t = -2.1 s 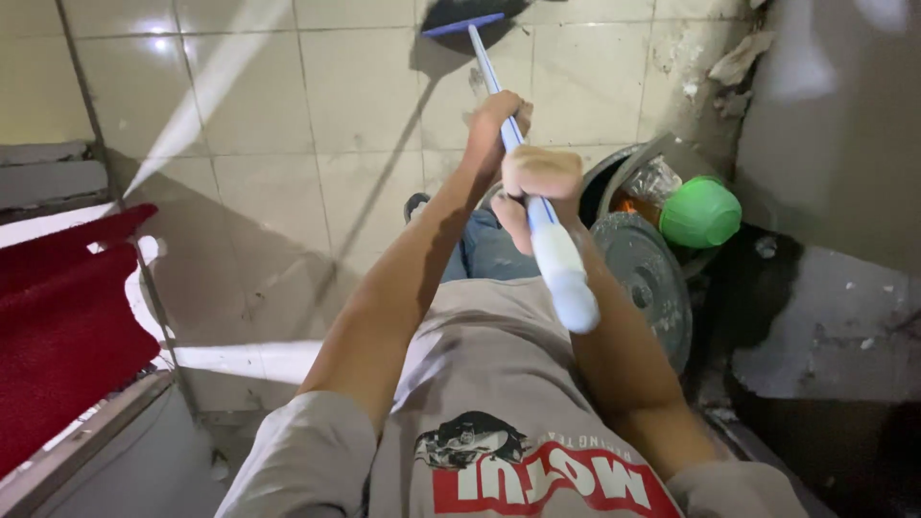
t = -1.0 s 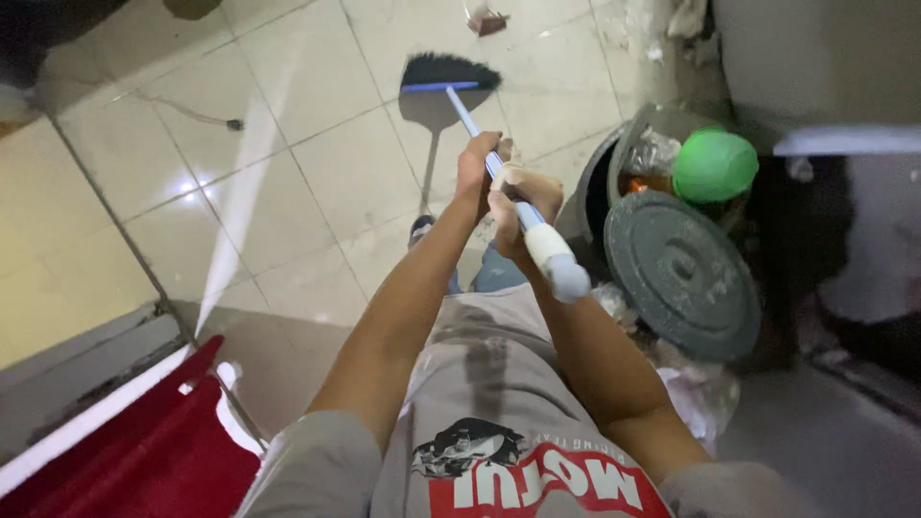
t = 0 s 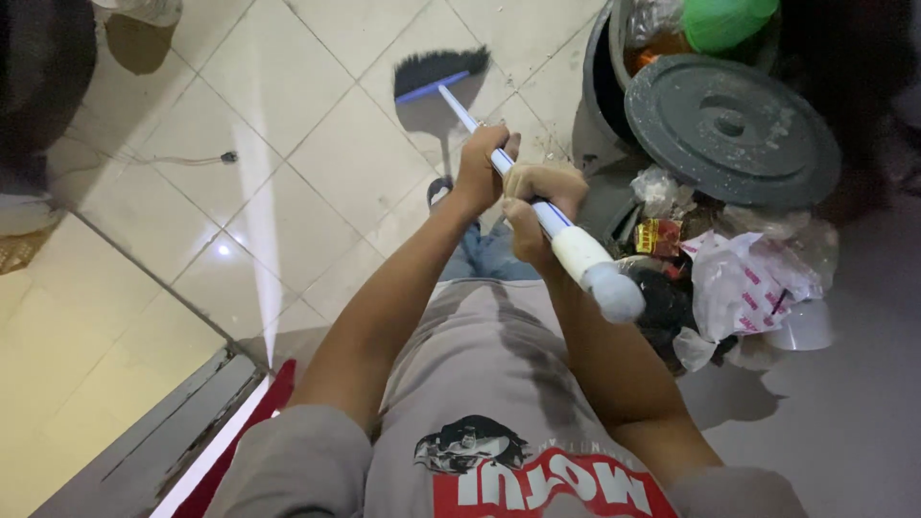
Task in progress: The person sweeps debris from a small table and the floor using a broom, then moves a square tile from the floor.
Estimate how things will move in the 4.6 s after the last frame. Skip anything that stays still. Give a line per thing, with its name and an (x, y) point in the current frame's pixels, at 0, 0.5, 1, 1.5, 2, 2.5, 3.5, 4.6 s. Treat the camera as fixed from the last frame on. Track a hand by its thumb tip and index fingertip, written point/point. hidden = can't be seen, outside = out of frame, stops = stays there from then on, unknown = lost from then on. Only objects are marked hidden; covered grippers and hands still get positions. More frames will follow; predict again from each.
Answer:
broom with blue-white handle and black bristles: (501, 160) (579, 212) (553, 209) (561, 255) (558, 250) (568, 276) (506, 311) (486, 320)
left hand: (515, 139)/(499, 149) (587, 192)/(566, 199) (562, 194)/(544, 195) (571, 235)/(566, 223) (565, 236)/(555, 231) (580, 251)/(567, 253) (521, 274)/(511, 271) (501, 279)/(490, 282)
right hand: (509, 197)/(527, 212) (589, 262)/(598, 278) (582, 250)/(587, 262) (583, 321)/(589, 329) (593, 280)/(593, 296) (598, 338)/(601, 339) (516, 384)/(527, 398) (486, 390)/(491, 395)

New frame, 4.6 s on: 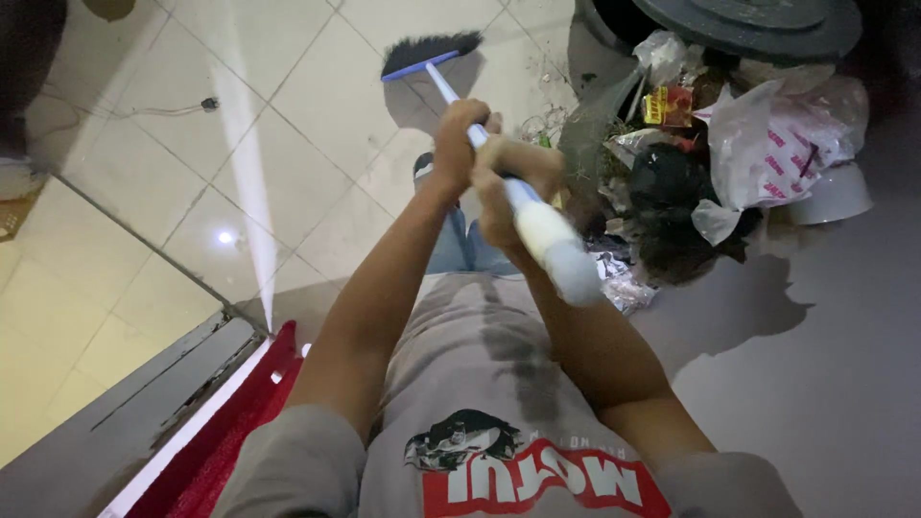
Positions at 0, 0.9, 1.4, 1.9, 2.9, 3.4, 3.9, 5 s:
broom with blue-white handle and black bristles: (479, 137) (479, 177) (508, 235) (480, 214) (375, 239) (399, 285) (391, 272) (417, 290)
left hand: (496, 120)/(484, 126) (499, 159)/(485, 164) (533, 218)/(517, 223) (499, 192)/(483, 199) (403, 207)/(391, 219) (430, 246)/(417, 261) (420, 242)/(404, 255) (449, 255)/(438, 264)
right hand: (481, 169)/(488, 184) (484, 213)/(488, 231) (519, 252)/(527, 275) (485, 242)/(492, 259) (356, 281)/(379, 288) (377, 366)/(404, 354) (387, 316)/(397, 317) (396, 321)/(419, 320)

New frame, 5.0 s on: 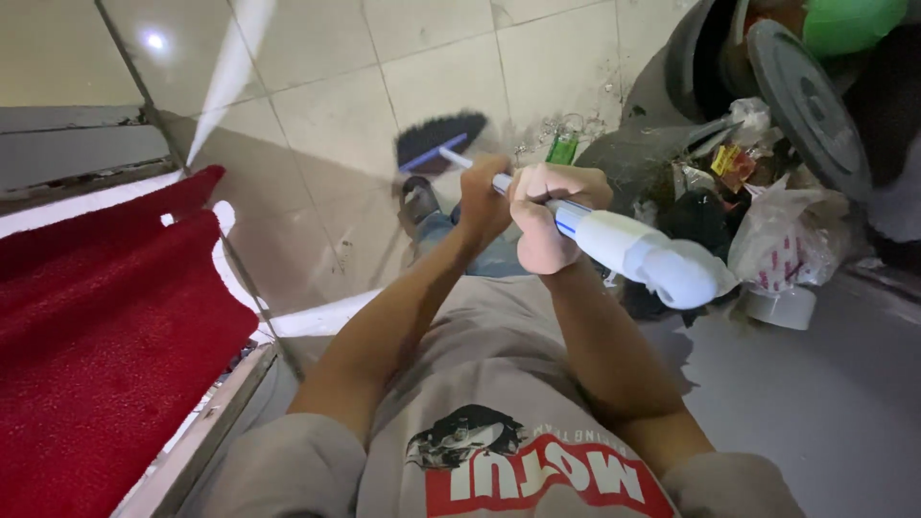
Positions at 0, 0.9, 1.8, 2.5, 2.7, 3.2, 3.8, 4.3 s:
broom with blue-white handle and black bristles: (504, 184) (350, 225) (296, 256) (408, 255) (412, 235) (464, 250) (456, 236) (503, 302)
left hand: (523, 175)/(505, 178) (368, 185)/(360, 185) (320, 202)/(318, 207) (443, 214)/(431, 212) (435, 192)/(422, 190) (494, 224)/(477, 224) (475, 195)/(464, 202) (526, 273)/(510, 268)
right hand: (519, 192)/(544, 205) (333, 305)/(364, 288) (274, 332)/(298, 326) (387, 317)/(416, 318) (406, 301)/(433, 304) (463, 297)/(489, 299) (450, 311)/(466, 319) (508, 363)/(517, 369)

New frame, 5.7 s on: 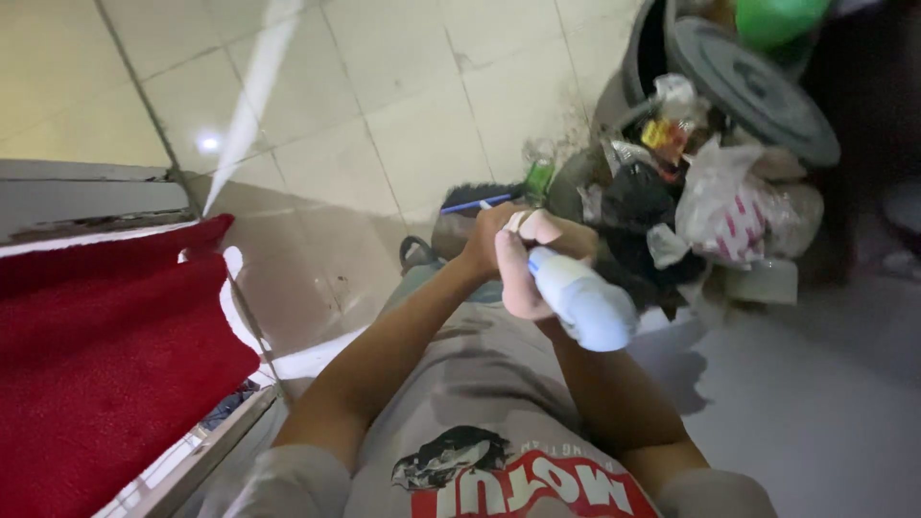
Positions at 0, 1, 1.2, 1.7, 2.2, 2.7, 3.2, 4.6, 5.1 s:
broom with blue-white handle and black bristles: (530, 256) (282, 122) (245, 112) outside outside outside outside outside outside
left hand: (538, 241)/(534, 226) (353, 130)/(348, 121) (318, 113)/(313, 105) outside outside outside outside outside outside
right hand: (520, 235)/(539, 256) (170, 83)/(174, 78) (96, 45)/(142, 71) outside outside outside outside outside outside

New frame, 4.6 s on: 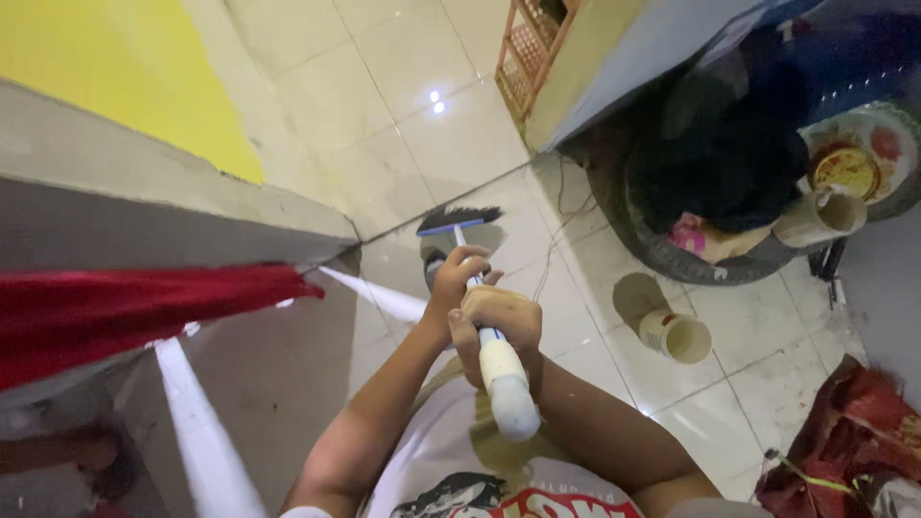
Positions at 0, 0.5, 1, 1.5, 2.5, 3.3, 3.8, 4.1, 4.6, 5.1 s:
broom with blue-white handle and black bristles: (475, 285) (416, 187) (398, 59) outside outside outside outside outside outside outside
left hand: (497, 279)/(487, 274) (453, 193)/(447, 184) (431, 89)/(427, 79) outside outside outside outside outside outside outside
right hand: (457, 308)/(466, 329) (371, 186)/(385, 210) (357, 12)/(378, 38) outside outside outside outside outside outside outside

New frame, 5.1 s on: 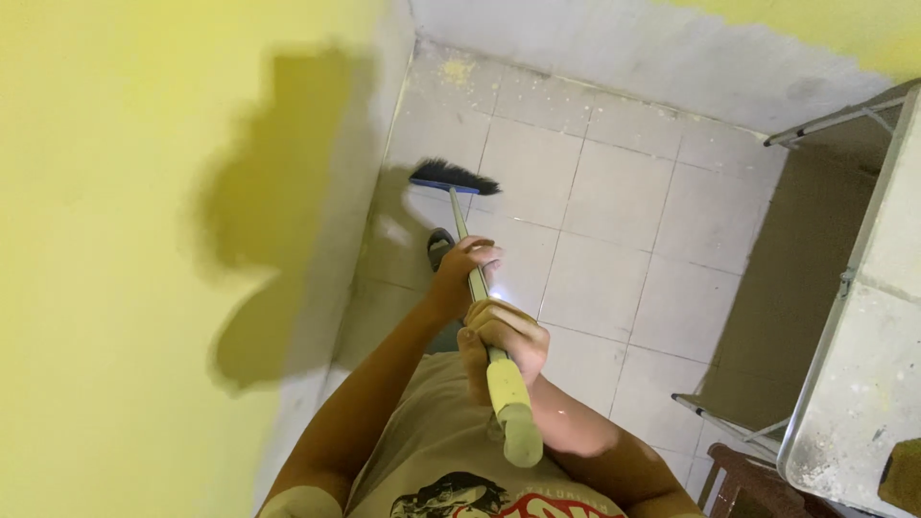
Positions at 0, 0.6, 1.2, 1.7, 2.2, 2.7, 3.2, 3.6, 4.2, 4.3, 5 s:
broom with blue-white handle and black bristles: (478, 285) (459, 90) (467, 2) outside outside outside outside outside (481, 22) (478, 24) (459, 97)
left hand: (496, 265)/(500, 254) (477, 100)/(484, 78) (475, 30)/(481, 12) (480, 33)/(479, 32) outside/(475, 4) (502, 20)/(493, 25) (498, 13)/(490, 20) (508, 21)/(504, 28) (495, 55)/(488, 64) (492, 60)/(487, 67) (481, 118)/(472, 129)
right hand: (468, 324)/(476, 345) (445, 93)/(454, 99) outside outside outside outside outside outside outside outside (459, 63)/(477, 70)

